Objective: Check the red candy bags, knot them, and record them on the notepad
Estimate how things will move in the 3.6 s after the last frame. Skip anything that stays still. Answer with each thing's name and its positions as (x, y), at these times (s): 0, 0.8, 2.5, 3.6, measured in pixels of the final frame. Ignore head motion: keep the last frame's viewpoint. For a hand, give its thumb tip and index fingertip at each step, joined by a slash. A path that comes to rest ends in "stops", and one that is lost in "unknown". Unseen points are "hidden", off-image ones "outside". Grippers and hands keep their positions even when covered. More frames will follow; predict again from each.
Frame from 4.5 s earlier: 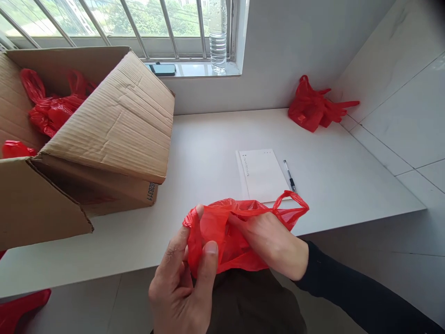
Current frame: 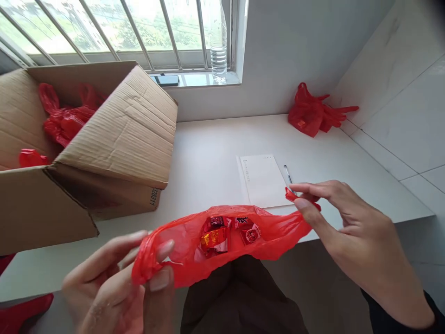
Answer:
red plastic candy bag: (226, 239) (219, 258) (212, 248) (234, 229)
right hand: (300, 205)/(292, 194) (240, 256)/(219, 236) unknown

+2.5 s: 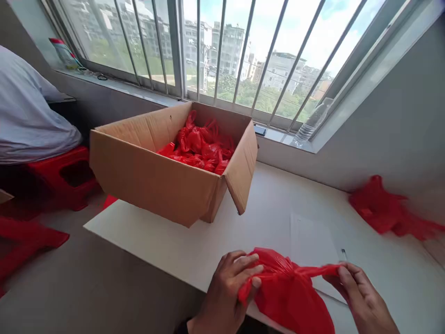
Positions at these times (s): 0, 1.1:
red plastic candy bag: (286, 292) (295, 285)
left hand: (259, 285)/(266, 265) (266, 269)/(279, 248)

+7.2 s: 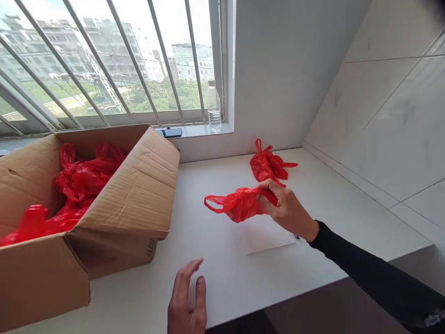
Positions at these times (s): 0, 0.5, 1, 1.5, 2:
red plastic candy bag: (242, 204) (243, 283) (243, 289) (239, 273) (241, 268)
left hand: (203, 278)/(205, 263) (229, 275)/(230, 258) (226, 280)/(234, 273) (222, 270)/(219, 247) (208, 263)/(207, 252)
right hand: (258, 196)/(256, 196) (257, 266)/(248, 250) (257, 260)/(253, 261) (266, 256)/(265, 245) (279, 244)/(276, 241)

